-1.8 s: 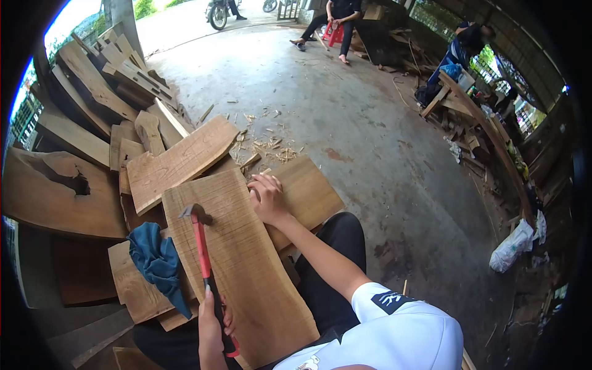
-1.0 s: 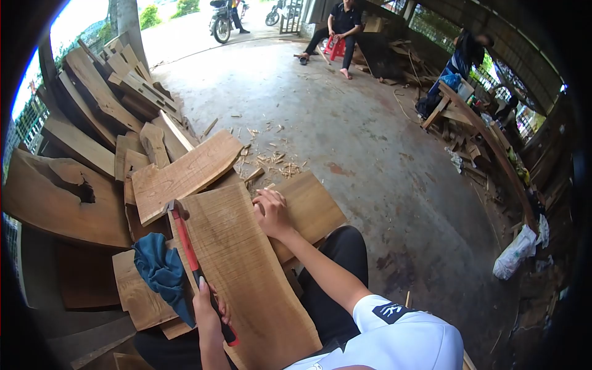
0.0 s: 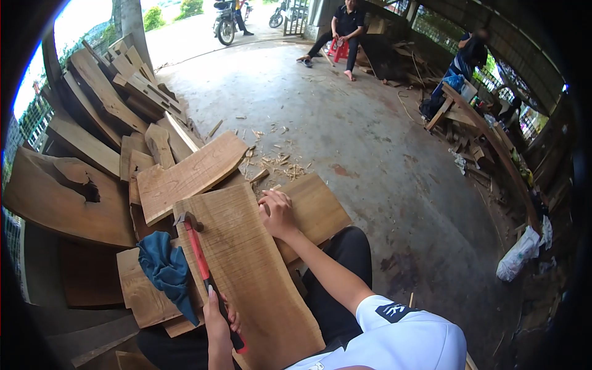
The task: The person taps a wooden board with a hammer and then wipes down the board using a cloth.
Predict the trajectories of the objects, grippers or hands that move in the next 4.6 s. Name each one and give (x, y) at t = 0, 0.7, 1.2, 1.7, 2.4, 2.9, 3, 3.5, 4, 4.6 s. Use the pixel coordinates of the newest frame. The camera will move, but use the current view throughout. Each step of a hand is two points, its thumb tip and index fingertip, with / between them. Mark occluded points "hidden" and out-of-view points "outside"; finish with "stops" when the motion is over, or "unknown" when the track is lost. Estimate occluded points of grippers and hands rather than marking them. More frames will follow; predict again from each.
claw hammer with red and black handle: (206, 277) (221, 300) (211, 283) (207, 282) (213, 312) (209, 297) (203, 294) (196, 284) (227, 309) (199, 299)
left hand: (207, 288)/(225, 300) (229, 313)/(243, 320) (217, 293)/(233, 302) (211, 294)/(225, 303) (221, 325)/(236, 331) (210, 307)/(228, 321) (206, 305)/(224, 318) (200, 297)/(214, 307) (231, 323)/(247, 332) (207, 311)/(226, 320)

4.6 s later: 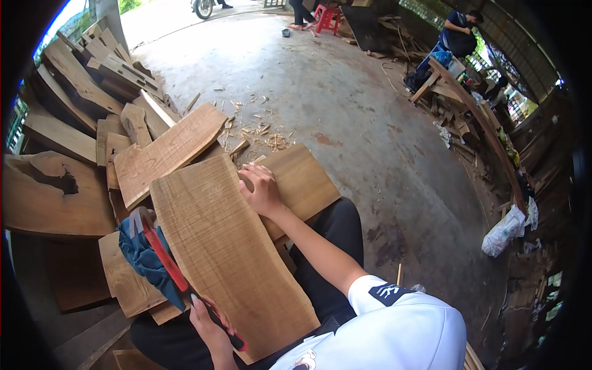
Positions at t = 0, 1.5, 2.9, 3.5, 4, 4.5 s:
claw hammer with red and black handle: (182, 284) (200, 305) (202, 257) (210, 259) (210, 265) (209, 270)
left hand: (191, 297)/(213, 304) (207, 320)/(228, 328) (207, 271)/(222, 282) (214, 275)/(230, 284) (214, 284)/(231, 292) (214, 288)/(231, 296)

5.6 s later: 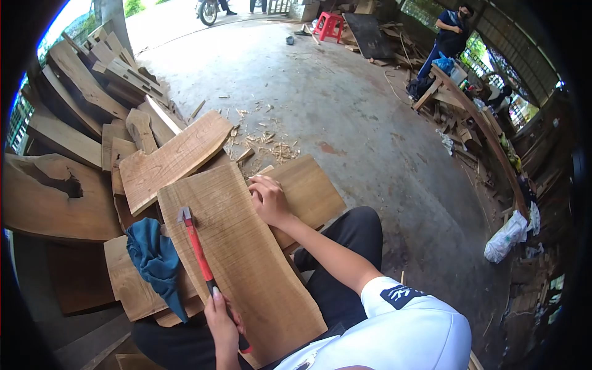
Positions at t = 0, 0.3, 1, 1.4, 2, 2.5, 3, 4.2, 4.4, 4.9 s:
claw hammer with red and black handle: (209, 277) (211, 267) (200, 278) (201, 288) (205, 284) (240, 282) (249, 258) (252, 254) (252, 254) (251, 259)
left hand: (213, 291)/(226, 302) (216, 281)/(230, 292) (205, 293)/(220, 302) (207, 303)/(222, 311) (209, 297)/(224, 304) (246, 294)/(259, 294) (181, 275)/(192, 274) (176, 226)/(164, 213) stops
right hand: (255, 190)/(252, 188) (254, 191)/(252, 189) (254, 191)/(252, 190) (254, 192)/(252, 189) (258, 187)/(257, 181) (221, 275)/(219, 260) (229, 247)/(229, 239) (226, 228)/(228, 239) (227, 228)/(229, 239) (226, 234)/(231, 244)

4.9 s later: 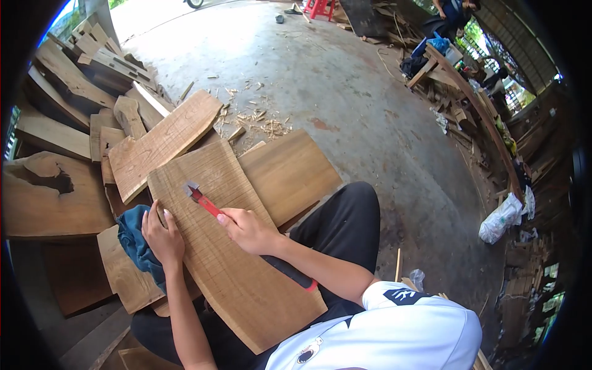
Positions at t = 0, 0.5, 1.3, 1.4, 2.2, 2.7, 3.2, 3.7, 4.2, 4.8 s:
claw hammer with red and black handle: (245, 239) (245, 242) (247, 247) (245, 244) (236, 243) (237, 240) (227, 240) (230, 240) (227, 241) (233, 245)
right hand: (218, 214)/(224, 224) (216, 219)/(218, 231) (214, 221)/(217, 229) (214, 220)/(213, 224) (205, 215)/(210, 224) (208, 213)/(213, 223) (201, 214)/(204, 223) (201, 209)/(206, 219) (199, 216)/(205, 225) (204, 221)/(210, 230)

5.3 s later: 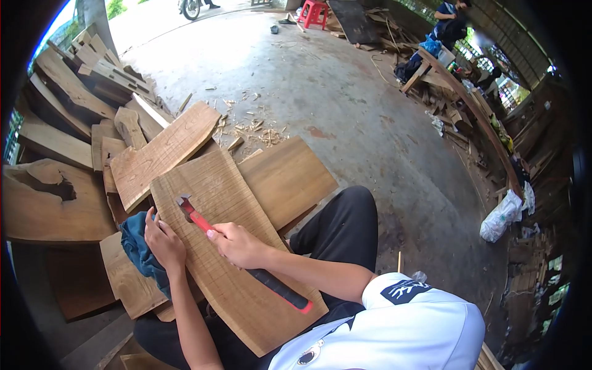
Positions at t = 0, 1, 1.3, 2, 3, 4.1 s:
right hand: (207, 230)/(212, 242) (215, 232)/(215, 238) (215, 232)/(216, 236) (215, 228)/(217, 235) (211, 223)/(209, 229) (212, 230)/(214, 239)

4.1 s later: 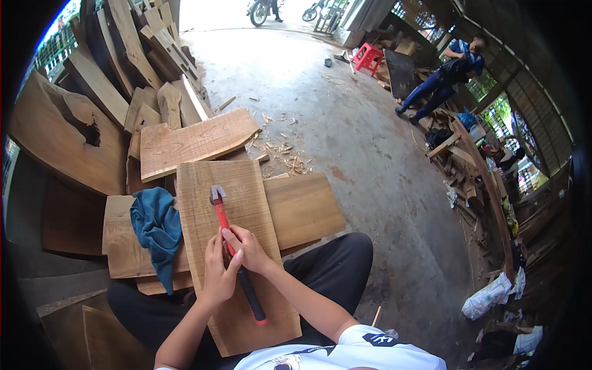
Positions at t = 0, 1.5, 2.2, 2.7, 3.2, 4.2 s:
claw hammer with red and black handle: (235, 254) (207, 267) (222, 292) (223, 292) (222, 293) (205, 263)
left hand: (242, 253)/(222, 227) (221, 272)/(217, 277) (237, 294)/(232, 300) (237, 292)/(232, 297) (237, 294)/(232, 299) (220, 270)/(217, 277)
right hand: (225, 229)/(222, 238) (231, 237)/(227, 248) (226, 239)/(227, 243) (223, 242)/(226, 240) (224, 244)/(227, 242) (228, 248)/(231, 249)

